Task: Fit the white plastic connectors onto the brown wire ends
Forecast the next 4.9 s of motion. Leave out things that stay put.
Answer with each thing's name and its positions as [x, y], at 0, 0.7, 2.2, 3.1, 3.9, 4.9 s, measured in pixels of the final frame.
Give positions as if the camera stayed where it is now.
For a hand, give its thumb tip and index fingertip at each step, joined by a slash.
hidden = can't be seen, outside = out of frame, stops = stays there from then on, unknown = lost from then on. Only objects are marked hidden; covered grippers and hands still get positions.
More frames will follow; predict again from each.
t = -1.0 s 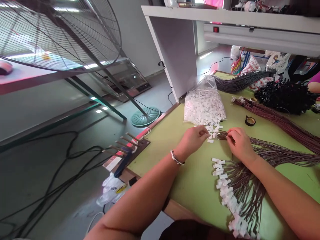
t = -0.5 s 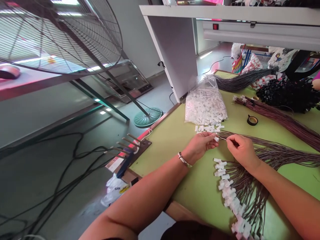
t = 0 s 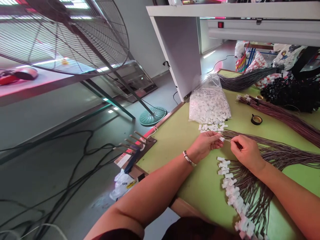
white plastic connector: hidden hidden hidden [220, 137] [222, 141] [223, 157]
brown wire: hidden hidden [225, 139] [229, 139] [230, 141] [231, 162]
left hand: [222, 135]/[221, 138] [227, 144]/[223, 140] [221, 147]/[218, 152] [220, 138]/[219, 139] [224, 137]/[223, 141] [226, 159]/[225, 159]
right hand: [233, 142]/[231, 145] [233, 143]/[231, 145] [229, 139]/[227, 139] [234, 141]/[233, 144] [235, 143]/[233, 147] [232, 147]/[230, 148]

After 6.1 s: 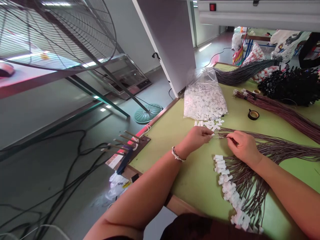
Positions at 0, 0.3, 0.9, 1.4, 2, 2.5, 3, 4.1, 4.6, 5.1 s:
white plastic connector: [213, 135] [217, 138] [218, 137] [223, 140] [223, 141] [224, 143] [226, 163] hidden hidden hidden
white plastic connector: hidden hidden hidden hidden hidden hidden hidden hidden [210, 127] [216, 135]
brown wire: [224, 137] [225, 138] [226, 138] [227, 140] [227, 140] [227, 142] [232, 162] hidden hidden hidden
left hand: [212, 138]/[214, 137] [221, 138]/[221, 141] [220, 139]/[221, 138] [222, 142]/[221, 143] [222, 142]/[221, 143] [217, 145]/[223, 151] [220, 160]/[225, 166] [210, 129]/[211, 130] [211, 128]/[210, 128] [218, 132]/[217, 135]
right hand: [229, 138]/[226, 140] [231, 138]/[229, 141] [232, 139]/[229, 142] [230, 142]/[227, 144] [231, 143]/[228, 145] [229, 144]/[229, 147] [228, 138]/[226, 138] [227, 133]/[227, 135] [226, 138]/[224, 139] [228, 136]/[224, 136]

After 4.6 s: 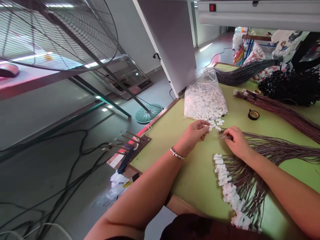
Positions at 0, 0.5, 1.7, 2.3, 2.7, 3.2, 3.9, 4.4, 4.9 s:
white plastic connector: [210, 127] [216, 135] [220, 140] [216, 142] [215, 145] stops
brown wire: [223, 137] [224, 135] [226, 144] [225, 139] [225, 135] stops
left hand: [211, 128]/[210, 128] [218, 132]/[217, 135] [225, 141]/[222, 140] [218, 146]/[218, 145] [217, 132]/[225, 131] [218, 134]/[219, 133] [220, 135]/[219, 133] [221, 136]/[217, 134] [221, 136]/[216, 134]
right hand: [226, 138]/[224, 139] [228, 136]/[224, 137] [228, 144]/[227, 147] [226, 141]/[225, 142] [226, 141]/[224, 137] [227, 136]/[230, 139] [230, 138]/[232, 140] [230, 140]/[231, 143] [228, 138]/[229, 141]

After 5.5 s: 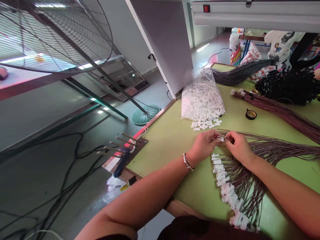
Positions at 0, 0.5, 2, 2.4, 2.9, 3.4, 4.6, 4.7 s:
left hand: [221, 142]/[221, 140] [222, 141]/[221, 140] [224, 142]/[223, 142] [221, 140]/[222, 140] [222, 144]/[222, 144] [201, 129]/[205, 129] [216, 137]/[215, 134] [216, 138]/[216, 133]
right hand: [226, 141]/[227, 142] [226, 142]/[226, 143] [226, 141]/[228, 142] [227, 140]/[229, 142] [227, 141]/[229, 143] [226, 137]/[225, 135] [229, 141]/[230, 143] [229, 141]/[230, 143]

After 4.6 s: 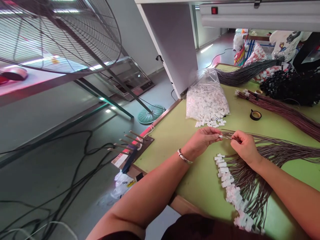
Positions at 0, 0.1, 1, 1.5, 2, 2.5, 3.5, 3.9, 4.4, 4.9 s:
white plastic connector: [220, 136] [220, 136] [221, 136] [224, 139] [226, 141] [226, 141] hidden hidden hidden hidden
white plastic connector: hidden hidden hidden [199, 134] [199, 134] [199, 134] [216, 136] [224, 137] [222, 138] [224, 140]
left hand: [221, 137]/[220, 134] [221, 138]/[220, 133] [223, 138]/[223, 130] [228, 141]/[222, 138] [227, 144]/[223, 143] [226, 144]/[223, 146] [206, 134]/[207, 132] [224, 139]/[222, 135] [224, 140]/[224, 137] [225, 141]/[226, 138]

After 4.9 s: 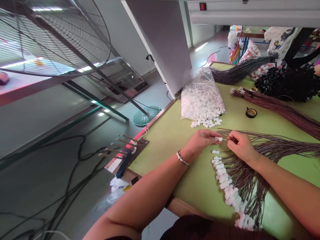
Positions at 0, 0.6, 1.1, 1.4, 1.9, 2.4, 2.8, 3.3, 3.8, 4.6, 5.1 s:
white plastic connector: [219, 139] [222, 139] [224, 139] [223, 139] [225, 141] [224, 139] [219, 150] stops
white plastic connector: hidden hidden hidden hidden hidden hidden hidden hidden [218, 135] [220, 139] [223, 141]
brown wire: [226, 139] [226, 139] [227, 139] [226, 138] [227, 140] [227, 139] [229, 148] [229, 148] [229, 148] hidden hidden
brown wire: hidden hidden hidden hidden hidden hidden [226, 130] [225, 134] [225, 136] [225, 139] [226, 141]
left hand: [221, 141]/[222, 137] [223, 142]/[223, 139] [223, 141]/[225, 137] [223, 140]/[223, 138] [224, 142]/[224, 141] [223, 140]/[222, 140] [217, 136]/[218, 137] [209, 126]/[212, 121] [220, 133]/[216, 133] [223, 140]/[219, 138] [226, 140]/[220, 140]
right hand: [229, 142]/[229, 144] [229, 142]/[228, 144] [228, 141]/[228, 144] [228, 140]/[229, 143] [228, 142]/[230, 144] [228, 140]/[229, 142] [228, 133]/[226, 133] [229, 137]/[230, 140] [229, 139]/[229, 142] [230, 141]/[226, 143] [229, 142]/[227, 145]

